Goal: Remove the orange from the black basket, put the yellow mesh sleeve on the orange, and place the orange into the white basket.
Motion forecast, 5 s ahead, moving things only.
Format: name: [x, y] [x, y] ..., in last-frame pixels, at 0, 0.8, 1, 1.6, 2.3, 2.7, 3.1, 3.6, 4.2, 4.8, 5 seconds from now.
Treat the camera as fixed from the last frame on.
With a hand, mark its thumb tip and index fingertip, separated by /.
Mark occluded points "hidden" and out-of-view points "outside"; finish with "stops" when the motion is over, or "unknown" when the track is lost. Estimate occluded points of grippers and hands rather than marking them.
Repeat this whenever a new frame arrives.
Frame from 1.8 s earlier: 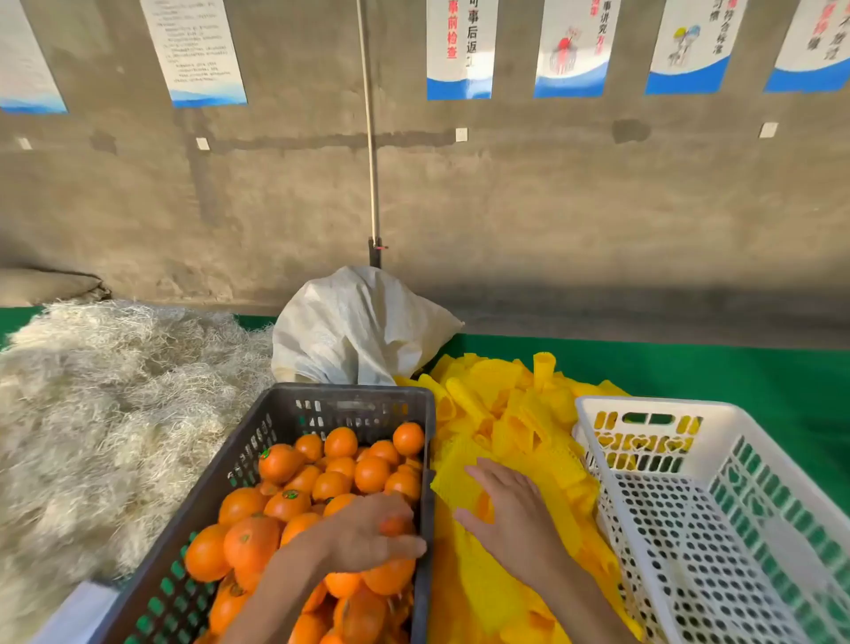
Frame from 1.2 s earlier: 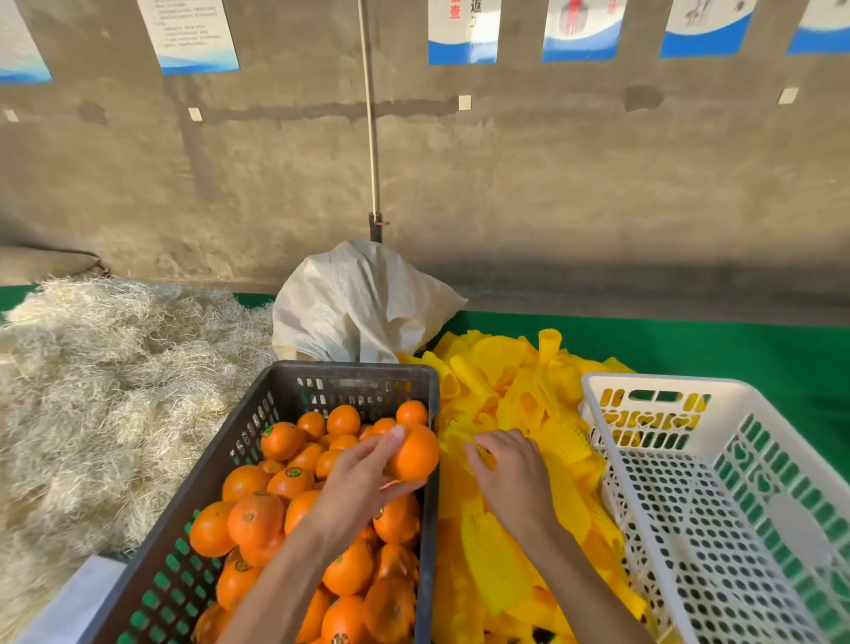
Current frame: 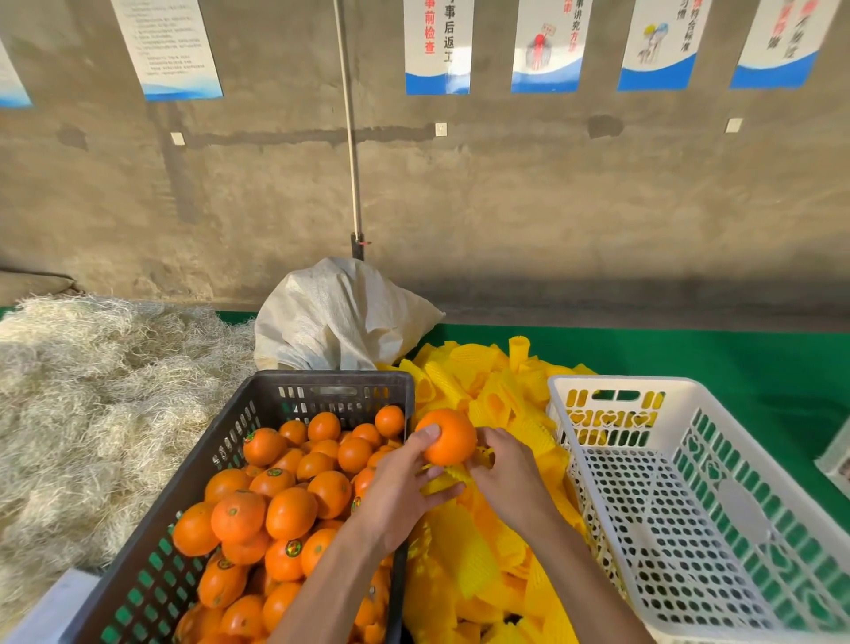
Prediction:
orange: [448, 437] [456, 429] [471, 438] [454, 424] [484, 422] [517, 420] [611, 426] [584, 455] hidden hidden hidden
yellow mesh sleeve: [471, 461] [488, 436] [477, 416] [463, 411] [483, 407] [515, 404] [613, 421] [582, 448] [590, 458] hidden hidden
yellow mesh sleeve: hidden hidden hidden hidden hidden hidden hidden hidden [498, 335] [403, 373] [360, 396]
left hand: [445, 432]/[448, 429] [486, 441]/[444, 402] [500, 463]/[455, 380] [472, 420]/[447, 395] [498, 421]/[456, 399] [535, 426]/[496, 385] [532, 417]/[515, 388] [505, 388]/[499, 378] [480, 346]/[480, 353] [361, 396]/[366, 402] [361, 456]/[348, 444]
right hand: [466, 453]/[460, 434] [486, 431]/[489, 423] [496, 429]/[486, 407] [488, 429]/[484, 418] [514, 443]/[518, 448] [532, 399]/[531, 411] [591, 434]/[626, 415] [577, 468]/[588, 447] [571, 380]/[578, 369] [411, 385]/[418, 393] [365, 408]/[376, 414]

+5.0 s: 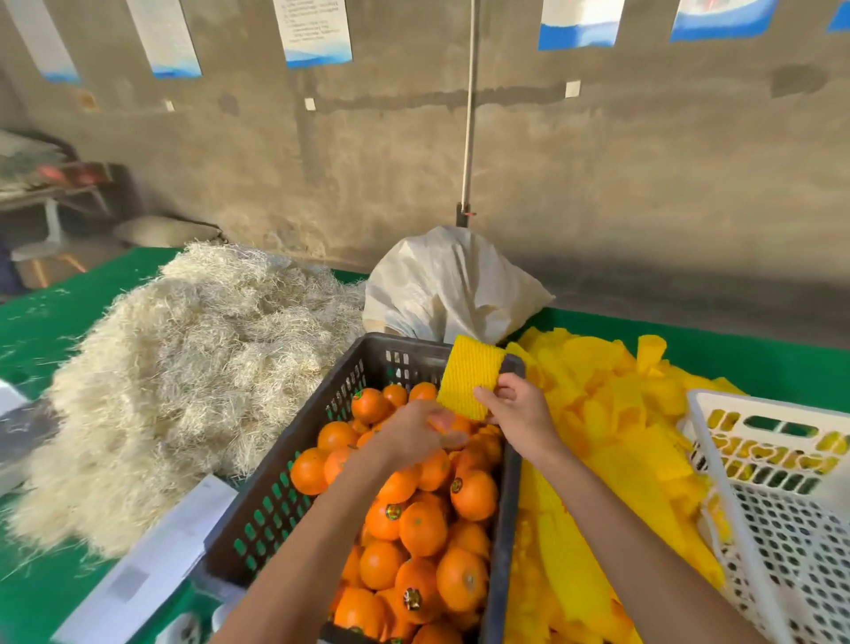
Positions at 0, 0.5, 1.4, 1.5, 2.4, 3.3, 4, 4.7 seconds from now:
orange: [474, 494] [474, 495] [463, 369] [469, 373] [472, 381] [466, 396] [488, 390] [514, 387]
yellow mesh sleeve: [470, 377] [471, 390] [496, 387] [511, 383] [504, 399] [491, 381] [495, 369] [513, 368]
left hand: [466, 440]/[451, 423] [474, 516]/[474, 463] [450, 354]/[479, 388] [453, 357]/[490, 386] [459, 362]/[493, 399] [479, 360]/[464, 371] [498, 394]/[489, 374] [542, 408]/[518, 356]
right hand: [474, 390]/[484, 398] [478, 398]/[487, 404] [507, 384]/[509, 393] [501, 378]/[511, 387] [495, 393]/[499, 401] [489, 375]/[487, 374] [520, 387]/[509, 380] [526, 370]/[525, 350]

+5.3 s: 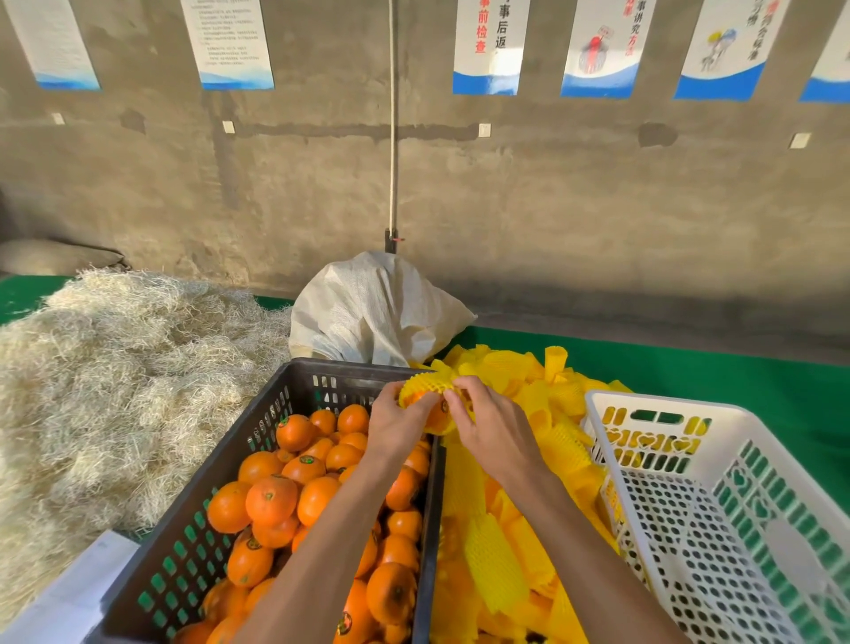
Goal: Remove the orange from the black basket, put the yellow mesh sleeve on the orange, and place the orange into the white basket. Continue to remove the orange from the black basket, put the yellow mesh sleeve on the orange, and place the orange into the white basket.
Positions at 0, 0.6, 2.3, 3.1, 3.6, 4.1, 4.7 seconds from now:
orange: [429, 406] [443, 400] hidden [638, 482] stops
yellow mesh sleeve: [428, 386] [444, 386] [611, 461] [632, 471] stops
left hand: [435, 389]/[422, 387] [453, 401]/[434, 376] [654, 444]/[635, 453] [515, 458]/[515, 468] [484, 466]/[488, 455] [507, 431]/[498, 430] [472, 413]/[471, 433]
right hand: [448, 395]/[454, 382] [469, 401]/[472, 375] [648, 453]/[639, 447] [551, 491]/[549, 470] [529, 525]/[545, 517] [549, 461]/[556, 472] [479, 411]/[488, 402]

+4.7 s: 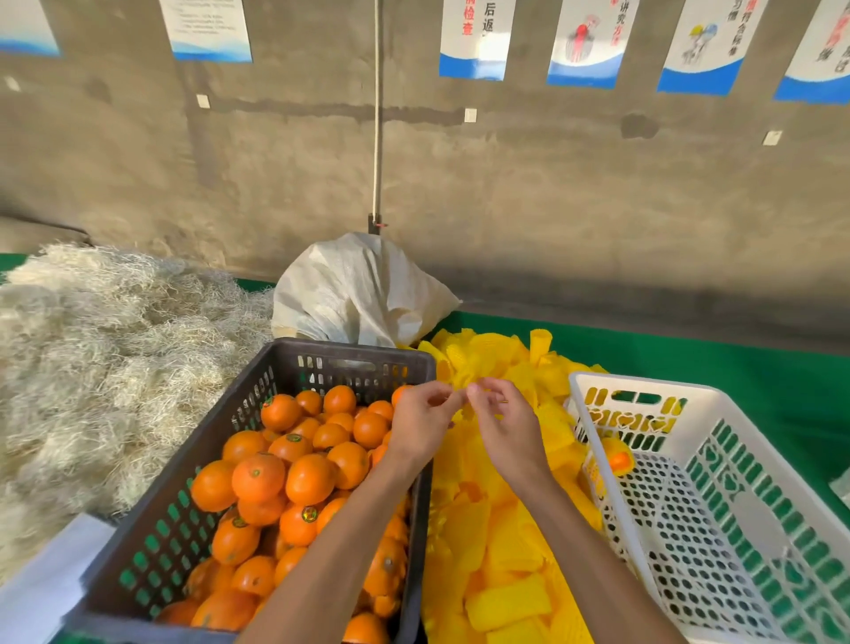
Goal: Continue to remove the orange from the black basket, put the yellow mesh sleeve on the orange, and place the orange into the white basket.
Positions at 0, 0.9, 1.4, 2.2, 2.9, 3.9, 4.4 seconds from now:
orange: [348, 465] [346, 463] [395, 403] [459, 416] [482, 399] [502, 409] [493, 403]
yellow mesh sleeve: [461, 396] [413, 443] [427, 426] [487, 404] [492, 391] [506, 395] [496, 391]
left hand: [463, 389]/[462, 409] [314, 490]/[350, 445] [409, 403]/[405, 398] [479, 410]/[461, 421] [505, 407]/[466, 391] [527, 405]/[496, 379] [509, 392]/[482, 376]
right hand: [471, 387]/[480, 379] [427, 414]/[419, 414] [428, 400]/[433, 398] [487, 391]/[487, 383] [506, 402]/[504, 395] [528, 405]/[525, 394] [550, 408]/[543, 410]

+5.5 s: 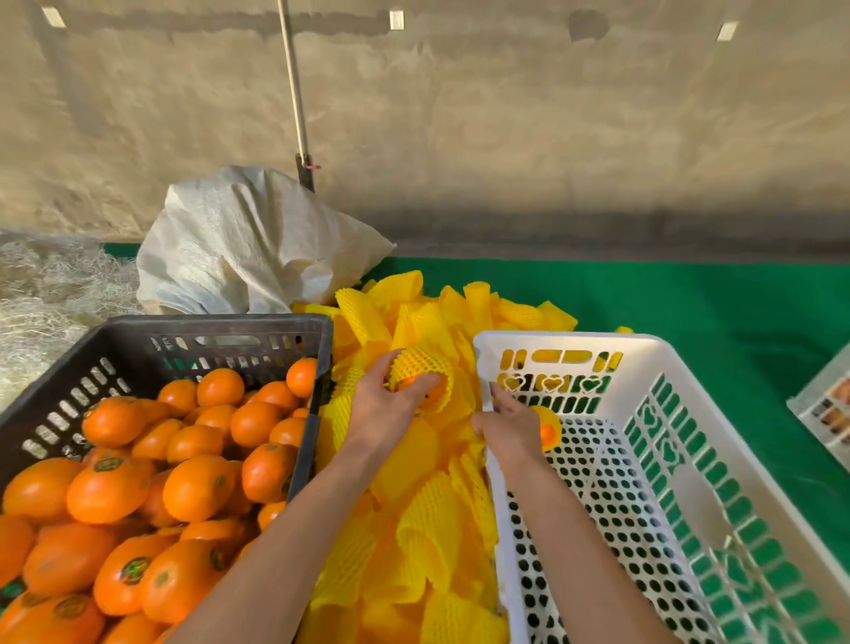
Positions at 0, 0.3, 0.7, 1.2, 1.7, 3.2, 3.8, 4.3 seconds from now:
orange: [420, 382] [407, 375] [420, 367] [395, 351] [506, 357] [503, 403] [503, 403] hidden
yellow mesh sleeve: [420, 367] [407, 359] [409, 358] [407, 345] [513, 355] [507, 397] stops
orange: [270, 471] [270, 471] [270, 471] [270, 471] [270, 471] [267, 484] [340, 333] [432, 385]
white plastic basket: [624, 485] [600, 455] stops
left hand: [435, 369]/[406, 342] [421, 359]/[397, 331] [437, 366]/[403, 333] [412, 351]/[381, 328] [430, 369]/[438, 368] [280, 476]/[290, 403] [364, 330]/[327, 312] [425, 359]/[437, 365]
right hand: [477, 425]/[486, 383] [477, 359]/[483, 342] [450, 362]/[439, 359] [427, 386]/[429, 335] [492, 377]/[538, 338] [430, 400]/[421, 392] [414, 401]/[428, 369] [420, 406]/[443, 383]

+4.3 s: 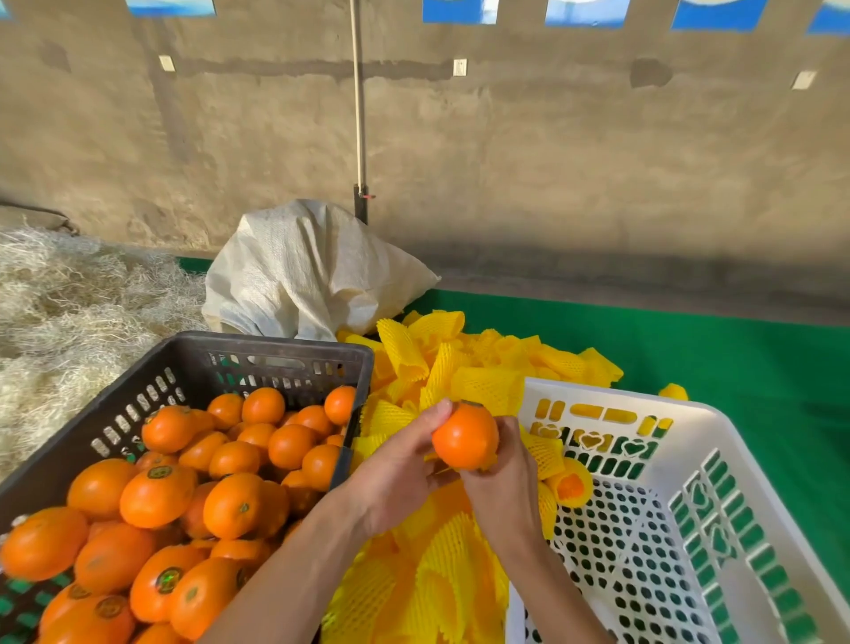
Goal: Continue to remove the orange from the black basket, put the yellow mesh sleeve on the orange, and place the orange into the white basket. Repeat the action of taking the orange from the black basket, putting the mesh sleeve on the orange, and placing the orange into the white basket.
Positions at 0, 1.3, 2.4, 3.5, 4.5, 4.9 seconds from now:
orange: [465, 436] [443, 412] [462, 427] [436, 407] [548, 439] [544, 459]
yellow mesh sleeve: [489, 463] [474, 434] [469, 405] [443, 390] [544, 433] [542, 450]
left hand: [460, 411]/[472, 412] [448, 401]/[448, 396] [481, 450]/[459, 387] [458, 409]/[424, 389] [351, 399]/[359, 403] [329, 458]/[338, 444]
right hand: [450, 451]/[475, 432] [474, 428]/[482, 404] [500, 417]/[490, 400] [476, 435]/[478, 422] [538, 458]/[550, 423] [534, 428]/[528, 423]

